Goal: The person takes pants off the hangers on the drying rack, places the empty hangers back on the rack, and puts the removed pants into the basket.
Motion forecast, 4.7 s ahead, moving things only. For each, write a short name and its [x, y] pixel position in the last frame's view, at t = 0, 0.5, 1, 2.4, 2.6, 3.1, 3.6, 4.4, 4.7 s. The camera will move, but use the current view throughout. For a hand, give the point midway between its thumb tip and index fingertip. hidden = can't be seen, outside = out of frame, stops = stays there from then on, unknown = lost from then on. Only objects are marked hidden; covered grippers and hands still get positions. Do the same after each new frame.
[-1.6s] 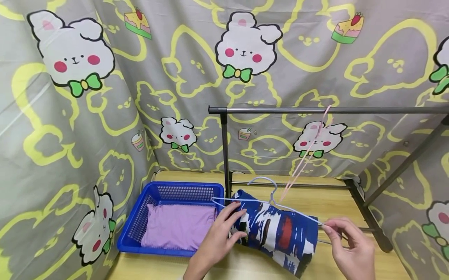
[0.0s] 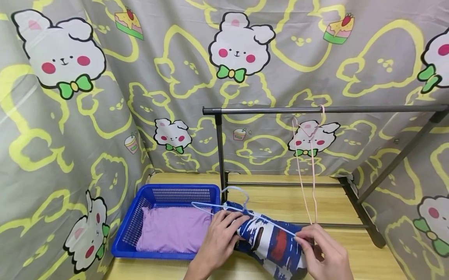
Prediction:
blue, white and red patterned pants: [267, 242] [263, 239] [259, 238] [219, 215] [218, 215] [223, 220] [230, 224] [234, 229] [231, 231]
light blue wire hanger: [245, 217] [238, 213] [255, 207] [280, 152] [277, 148] [277, 155] stops
left hand: [246, 228] [247, 227] [241, 229] [190, 215] [188, 215] [194, 216] [202, 216] [213, 218] [216, 221]
right hand: [299, 241] [289, 237] [300, 233] [314, 184] [307, 179] [303, 184] [301, 196] [246, 223] [247, 224]

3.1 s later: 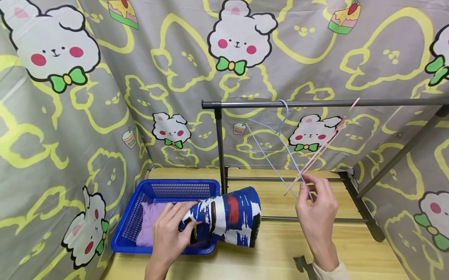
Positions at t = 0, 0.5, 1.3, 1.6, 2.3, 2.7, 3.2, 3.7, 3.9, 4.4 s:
blue, white and red patterned pants: [223, 217] [230, 221] [234, 226] [232, 228] [205, 211] [186, 201] [174, 194] [175, 210] [177, 214] [177, 217]
left hand: [194, 213] [202, 213] [213, 215] [216, 218] [186, 211] [168, 205] [154, 199] [166, 216] [170, 218] [173, 221]
right hand: [305, 181] [303, 194] [247, 220] [247, 221] [221, 209] [199, 201] [185, 194] [185, 218] [181, 222] [185, 224]

